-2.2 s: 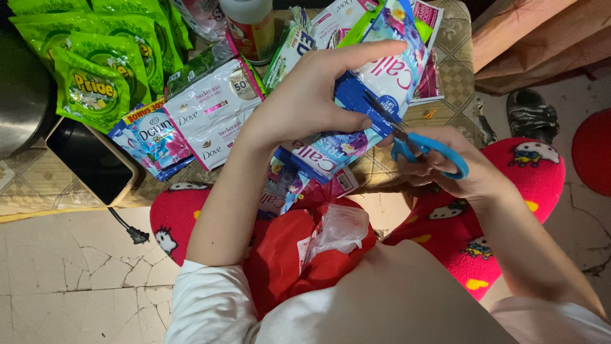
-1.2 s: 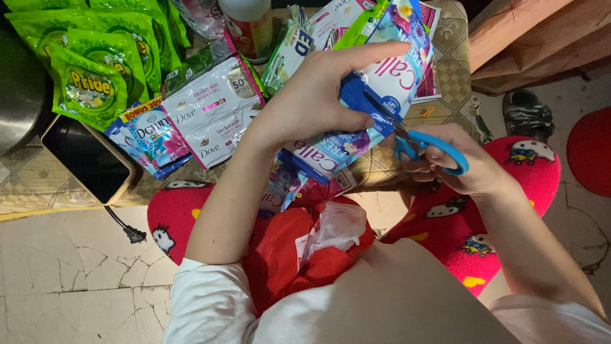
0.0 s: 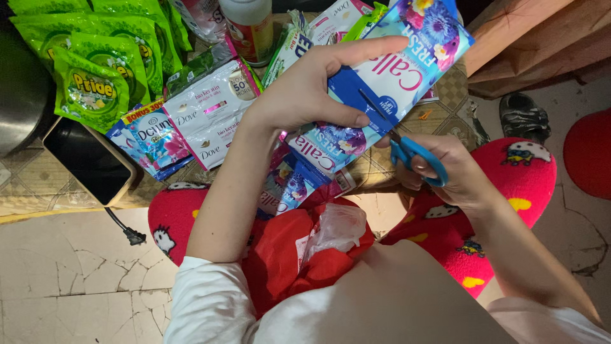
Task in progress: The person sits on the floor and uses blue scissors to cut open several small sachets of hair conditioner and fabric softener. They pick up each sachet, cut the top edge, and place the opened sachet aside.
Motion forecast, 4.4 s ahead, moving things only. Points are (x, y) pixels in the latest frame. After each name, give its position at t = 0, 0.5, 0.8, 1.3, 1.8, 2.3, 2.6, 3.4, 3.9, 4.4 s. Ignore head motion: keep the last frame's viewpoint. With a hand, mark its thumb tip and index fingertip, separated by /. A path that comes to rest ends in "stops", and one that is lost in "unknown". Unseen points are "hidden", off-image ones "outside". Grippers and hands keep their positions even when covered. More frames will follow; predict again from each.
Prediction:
single blue Calla sachet: (406, 59) (407, 62) (403, 64) (413, 72) (409, 78) (397, 89) (403, 86) (396, 93) (407, 99) (412, 102)
left hand: (361, 128)/(398, 50) (362, 129)/(400, 53) (361, 132)/(401, 51) (370, 139)/(414, 58) (368, 142)/(411, 61) (363, 140)/(406, 64) (365, 142)/(405, 45) (361, 138)/(397, 63) (359, 154)/(404, 89) (362, 156)/(409, 90)
right hand: (421, 162)/(390, 155) (416, 157)/(400, 164) (408, 158)/(390, 159) (421, 158)/(404, 163) (410, 160)/(405, 164) (417, 162)/(403, 162) (416, 161)/(389, 153) (420, 158)/(397, 154) (409, 164)/(400, 157) (407, 164)/(388, 148)

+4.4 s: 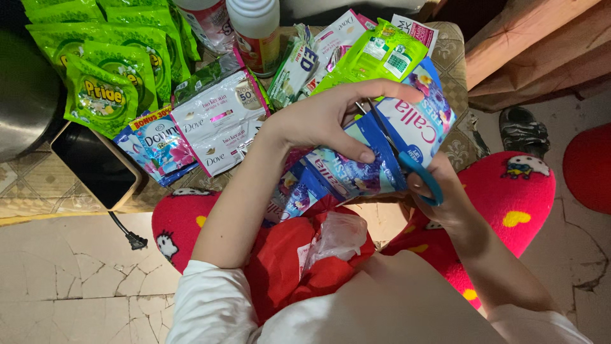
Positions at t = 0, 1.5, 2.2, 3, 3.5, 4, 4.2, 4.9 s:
blue-handled scissors: (400, 156) (388, 145) (395, 139) (410, 125) (432, 115) stops
strip of blue Calla sachets: (325, 178) (321, 175) (321, 172) (313, 162) (322, 141) (338, 78) (344, 56) (396, 88)
single blue Calla sachet: (416, 115) (415, 114) (414, 96) (337, 73) (411, 48) (467, 78) (442, 81) (387, 103)
red bag with clear plastic inside: (309, 258) (309, 258) (309, 258) (309, 258) (309, 258) (309, 258) (309, 258) (313, 283)
left hand: (366, 166)/(414, 103) (364, 164)/(410, 103) (361, 156)/(397, 88) (336, 132)/(344, 72) (345, 76)/(349, 18) unknown
right hand: (411, 174)/(392, 158) (401, 162)/(393, 147) (404, 153)/(388, 148) (400, 99)/(406, 104) (431, 49)/(421, 47) (488, 76)/(476, 60) (459, 80)/(453, 68) (416, 98)/(410, 81)

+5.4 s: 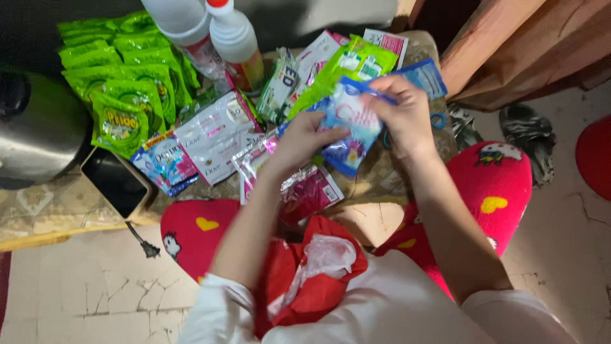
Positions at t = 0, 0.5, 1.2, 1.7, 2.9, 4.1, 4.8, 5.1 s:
single blue Calla sachet: (351, 124) (336, 118) (331, 124) (318, 118) (305, 110) (316, 114) (310, 152) (301, 104)
left hand: (345, 129)/(340, 119) (333, 128)/(336, 124) (324, 120)/(316, 120) (297, 108)/(311, 113) (285, 109)/(307, 100) (289, 116)/(297, 113) (305, 122)/(295, 125) (245, 111)/(285, 99)
right hand: (369, 101)/(371, 89) (349, 107)/(341, 105) (340, 111)/(337, 100) (331, 95)/(331, 100) (372, 60)/(372, 50) (345, 103)/(359, 120) (312, 159)/(304, 154) (321, 130)/(313, 133)

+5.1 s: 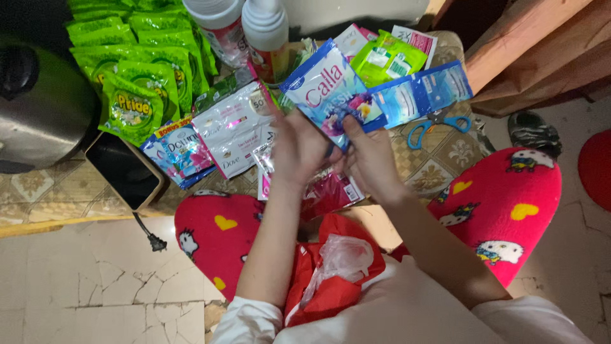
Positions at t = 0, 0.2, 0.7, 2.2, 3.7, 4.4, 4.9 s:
single blue Calla sachet: (332, 94) (330, 102) (336, 100) (110, 151) hidden hidden hidden
pink Cream Silk sachet strip: (315, 186) (315, 186) (315, 186) (315, 186) (315, 186) (315, 186) (322, 176)
blue Downy sachet bunch: (180, 151) (180, 151) (180, 151) (180, 151) (170, 159) (183, 149) (183, 149)
left hand: (276, 97)/(317, 87) (319, 106)/(335, 103) (342, 120)/(342, 106) (97, 158)/(107, 150) (130, 172)/(125, 164) (325, 153)/(315, 116) (306, 183)/(291, 124)
right hand: (349, 123)/(339, 126) (340, 136)/(333, 136) (344, 135)/(345, 154) (186, 145)/(177, 119) (166, 188)/(148, 171) (396, 109)/(393, 97) (352, 154)/(343, 121)

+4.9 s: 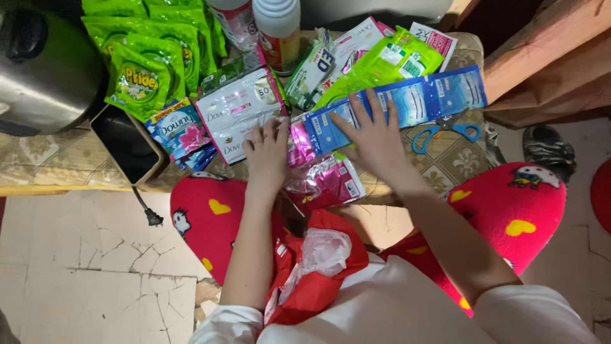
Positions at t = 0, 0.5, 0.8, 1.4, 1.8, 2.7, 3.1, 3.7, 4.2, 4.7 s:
blue-handled scissors: (443, 128) (443, 128) (443, 128) (443, 128) (441, 121) (438, 126) (453, 128) (401, 83) (392, 94) (388, 122)
strip of blue Calla sachets: (396, 108) (426, 97) (425, 97) (369, 104) (314, 99) (293, 124) (284, 122) (320, 113) (303, 141) (301, 130)
pink Cream Silk sachet strip: (315, 172) (299, 146) (280, 59) (284, 64) stops
left hand: (299, 178)/(285, 118) (287, 139)/(264, 104) (296, 109)/(256, 72) (340, 138)/(319, 111) (296, 107)/(290, 89) (333, 127)/(313, 85) (327, 116)/(309, 101) (340, 95)/(336, 55) (326, 120)/(343, 83) (322, 108)/(336, 59)
right hand: (344, 151)/(336, 118) (416, 100)/(405, 97) (408, 104)/(397, 100) (339, 141)/(333, 106) (414, 141)/(448, 106) (435, 139)/(453, 128) (456, 133)/(455, 122) (377, 89)/(387, 76) (379, 119)/(373, 86) (391, 136)/(373, 119)

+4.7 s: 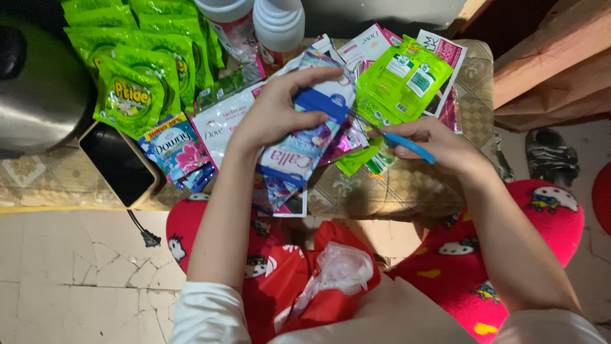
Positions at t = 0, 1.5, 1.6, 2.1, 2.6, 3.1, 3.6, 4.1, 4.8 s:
blue-handled scissors: (388, 137) (373, 141) (373, 140) (371, 142) (372, 143) (373, 148) stops
strip of blue Calla sachets: (300, 143) (307, 149) (308, 149) (310, 153) (306, 151) (304, 154) (306, 158) (310, 156) (312, 157)
left hand: (322, 124)/(339, 75) (336, 132)/(353, 63) (335, 132)/(352, 66) (335, 136)/(354, 77) (332, 134)/(353, 74) (331, 138)/(355, 78) (338, 142)/(365, 82) (338, 142)/(363, 81) (342, 143)/(370, 79)
right hand: (392, 155)/(374, 135) (390, 160)/(361, 148) (393, 158)/(362, 148) (388, 159)/(360, 151) (386, 161)/(363, 152) (388, 165)/(366, 158) (382, 173)/(362, 159) (379, 171)/(362, 160) (382, 167)/(370, 163)

